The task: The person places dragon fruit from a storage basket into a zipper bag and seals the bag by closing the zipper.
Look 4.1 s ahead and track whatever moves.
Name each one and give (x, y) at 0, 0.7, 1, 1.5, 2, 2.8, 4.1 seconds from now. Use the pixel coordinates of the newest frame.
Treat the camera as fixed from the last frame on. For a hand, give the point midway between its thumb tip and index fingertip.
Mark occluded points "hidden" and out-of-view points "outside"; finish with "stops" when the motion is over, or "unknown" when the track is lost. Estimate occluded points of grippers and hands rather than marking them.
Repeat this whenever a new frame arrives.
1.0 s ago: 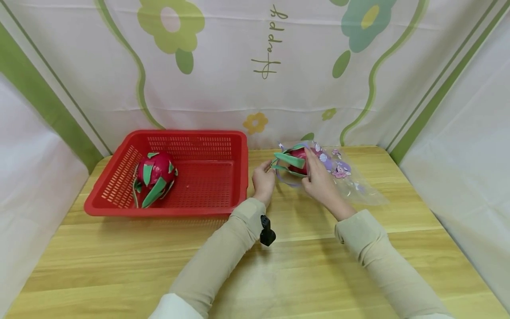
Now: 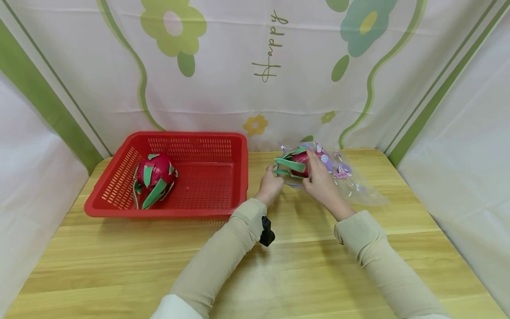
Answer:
left hand: (275, 171) (276, 154) (271, 143) (219, 143) (161, 151) (143, 168) (150, 173)

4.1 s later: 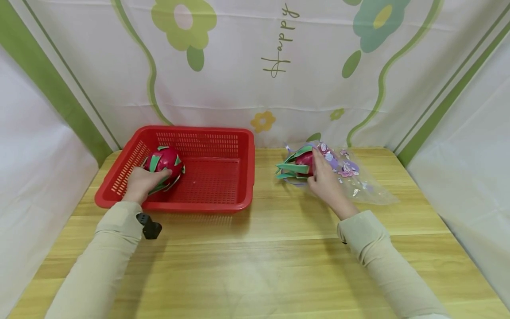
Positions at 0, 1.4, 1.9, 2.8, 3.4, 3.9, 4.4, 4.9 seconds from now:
red dragon fruit with green leaves: (166, 167) (183, 145) (210, 140) (255, 145) (282, 158) (291, 163) stops
left hand: (158, 167) (170, 148) (198, 144) (243, 148) (268, 160) (281, 165) stops

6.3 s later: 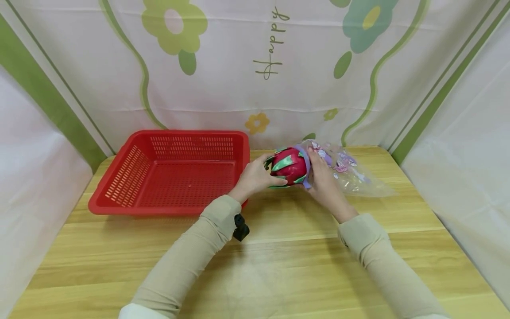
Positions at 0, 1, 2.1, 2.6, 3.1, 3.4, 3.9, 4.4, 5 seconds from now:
red dragon fruit with green leaves: (290, 166) (294, 163) (296, 169) (296, 171) (296, 170) (296, 170) (297, 172) stops
left hand: (282, 168) (272, 153) (280, 162) (279, 159) (282, 160) (282, 161) (280, 165) stops
right hand: (303, 167) (309, 165) (306, 174) (303, 177) stops

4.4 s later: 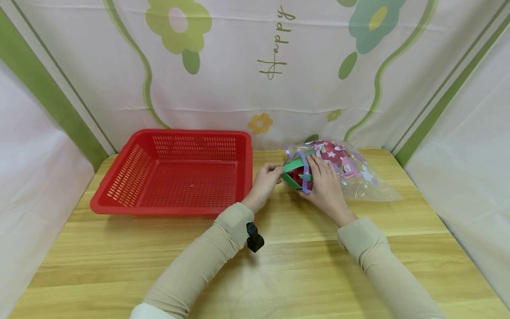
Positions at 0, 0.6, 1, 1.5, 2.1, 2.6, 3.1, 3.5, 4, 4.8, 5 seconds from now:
red dragon fruit with green leaves: (333, 155) (333, 155) (333, 155) (333, 155) (342, 154) (354, 155) (331, 163) (312, 169) (297, 186) stops
red dragon fruit with green leaves: (303, 174) (304, 174) (311, 173) (312, 173) (320, 171) (334, 169) (338, 170) (338, 173) (333, 180) stops
clear zipper bag with purple seal: (343, 170) (343, 169) (343, 169) (342, 169) (342, 167) (341, 166) (333, 165) (328, 167) (318, 173) (313, 170) (316, 168)
left hand: (284, 166) (283, 168) (292, 174) (289, 172) (282, 166) (280, 164) (275, 156) (272, 142) (278, 143) (270, 141) (270, 140)
right hand: (304, 176) (304, 176) (304, 177) (304, 176) (311, 172) (324, 159) (340, 153) (353, 140) (353, 132) (359, 125) (365, 124)

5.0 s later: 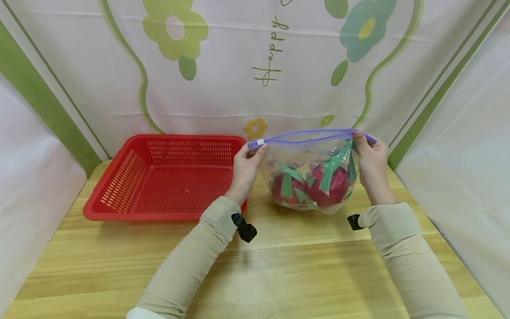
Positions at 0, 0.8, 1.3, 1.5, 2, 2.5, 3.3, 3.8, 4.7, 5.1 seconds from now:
red dragon fruit with green leaves: (328, 183) (331, 182) (326, 183) (327, 184) (329, 188) (322, 197) (322, 197) (322, 197) (322, 197) (326, 182)
clear zipper bag with purple seal: (311, 172) (313, 171) (310, 171) (310, 173) (311, 176) (311, 178) (311, 183) (310, 185) (311, 185) (311, 174)
left hand: (266, 145) (268, 143) (268, 141) (270, 142) (267, 148) (268, 151) (268, 148) (268, 148) (276, 152) (286, 141)
right hand: (357, 130) (369, 125) (361, 129) (361, 130) (370, 128) (334, 119) (270, 143) (268, 148) (283, 152) (291, 139)

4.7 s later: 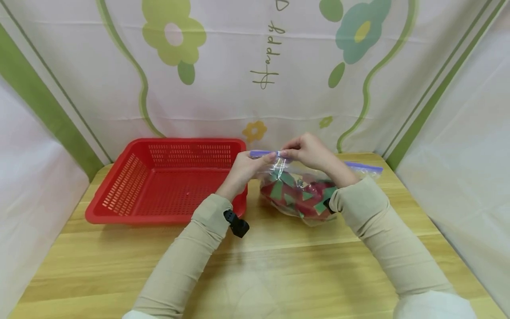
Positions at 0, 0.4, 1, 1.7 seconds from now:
red dragon fruit with green leaves: (316, 199) (319, 183) (319, 185) (323, 187)
clear zipper bag with purple seal: (308, 186) (308, 176) stops
left hand: (273, 154) (284, 143) stops
right hand: (281, 154) (289, 141) (288, 141) (297, 142)

